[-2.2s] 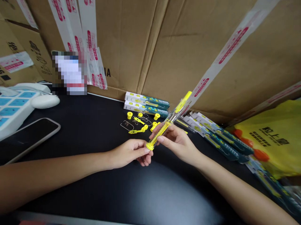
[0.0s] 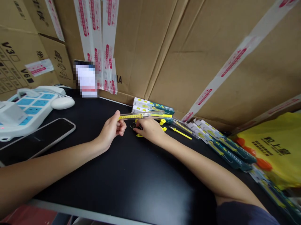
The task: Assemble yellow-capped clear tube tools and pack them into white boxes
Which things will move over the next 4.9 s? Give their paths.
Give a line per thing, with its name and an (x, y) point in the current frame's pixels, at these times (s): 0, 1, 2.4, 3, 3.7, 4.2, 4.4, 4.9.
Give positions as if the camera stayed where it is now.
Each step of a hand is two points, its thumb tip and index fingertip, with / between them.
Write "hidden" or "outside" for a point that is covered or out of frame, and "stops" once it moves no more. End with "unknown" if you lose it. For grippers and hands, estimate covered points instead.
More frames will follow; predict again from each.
clear tube with yellow plunger: (142, 116) (147, 130) (151, 136) (151, 136) (151, 136) (144, 124) (144, 123) (142, 121)
left hand: (120, 110)/(121, 123) (128, 119)/(126, 129) (133, 124)/(129, 133) (134, 124)/(129, 133) (134, 124)/(129, 133) (128, 116)/(126, 126) (127, 116)/(125, 125) (125, 114)/(123, 124)
right hand: (135, 130)/(138, 128) (171, 144)/(175, 143) (171, 146)/(173, 144) (172, 146)/(173, 145) (171, 147)/(173, 144) (175, 132)/(174, 129) (171, 128)/(169, 126) (168, 124)/(162, 118)

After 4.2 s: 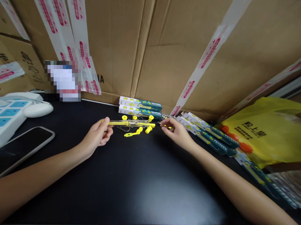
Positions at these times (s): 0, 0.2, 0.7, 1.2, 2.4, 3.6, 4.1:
yellow end cap: (151, 118) (151, 118) (151, 118) (156, 120) (155, 126) (149, 130) (144, 129)
right hand: (162, 128)/(161, 124) (159, 123)/(157, 122) (155, 120)/(149, 115) (159, 121)/(153, 117) (156, 128)/(156, 124) (151, 135)/(154, 126) (152, 133)/(154, 127)

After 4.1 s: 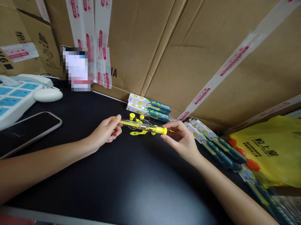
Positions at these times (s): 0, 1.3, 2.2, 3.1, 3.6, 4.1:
right hand: (162, 136)/(165, 130) (170, 130)/(165, 125) (166, 133)/(171, 130) (164, 134)/(167, 131) (164, 134)/(167, 130) (165, 130)/(165, 133)

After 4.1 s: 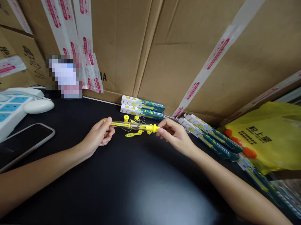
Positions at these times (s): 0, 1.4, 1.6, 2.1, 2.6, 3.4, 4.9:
right hand: (157, 130)/(158, 132) (158, 129)/(158, 136) (157, 130)/(158, 134) (157, 131)/(158, 134) (156, 132)/(157, 136) (156, 132)/(157, 136) (157, 132)/(158, 140)

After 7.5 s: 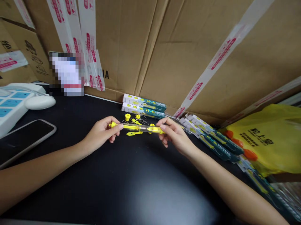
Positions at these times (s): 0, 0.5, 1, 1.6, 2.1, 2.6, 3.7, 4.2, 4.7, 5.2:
left hand: (124, 125)/(120, 128) (123, 124)/(120, 126) (122, 123)/(119, 125) (119, 119)/(120, 119) (119, 123)/(116, 130) stops
right hand: (159, 125)/(159, 126) (159, 127)/(161, 126) (159, 131)/(162, 127) (156, 133)/(160, 129) (159, 132)/(162, 126) (159, 132)/(161, 125) (158, 133)/(162, 131) (158, 134)/(161, 131) stops

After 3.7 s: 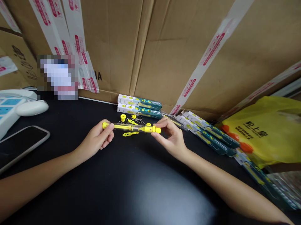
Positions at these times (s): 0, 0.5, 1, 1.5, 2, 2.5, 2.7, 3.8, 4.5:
clear tube with yellow plunger: (132, 128) (132, 128) (132, 128) (131, 128) (132, 128) (131, 128) (132, 128) (129, 136) (106, 137)
yellow end cap: (157, 130) (157, 130) (157, 131) (156, 130) (157, 130) (157, 129) (157, 129) (153, 128) (115, 113)
left hand: (114, 124)/(110, 132) (114, 124)/(110, 132) (114, 124)/(110, 132) (115, 124)/(111, 132) (115, 124)/(110, 133) (115, 124)/(111, 132) (115, 124)/(111, 132) (121, 139)/(121, 144) (114, 124)/(113, 124)
right hand: (152, 133)/(156, 130) (152, 134)/(156, 130) (152, 134)/(156, 130) (151, 136)/(157, 131) (152, 134)/(156, 131) (152, 134)/(158, 130) (153, 133)/(156, 128) (150, 131)/(149, 127) (123, 131)/(124, 130)

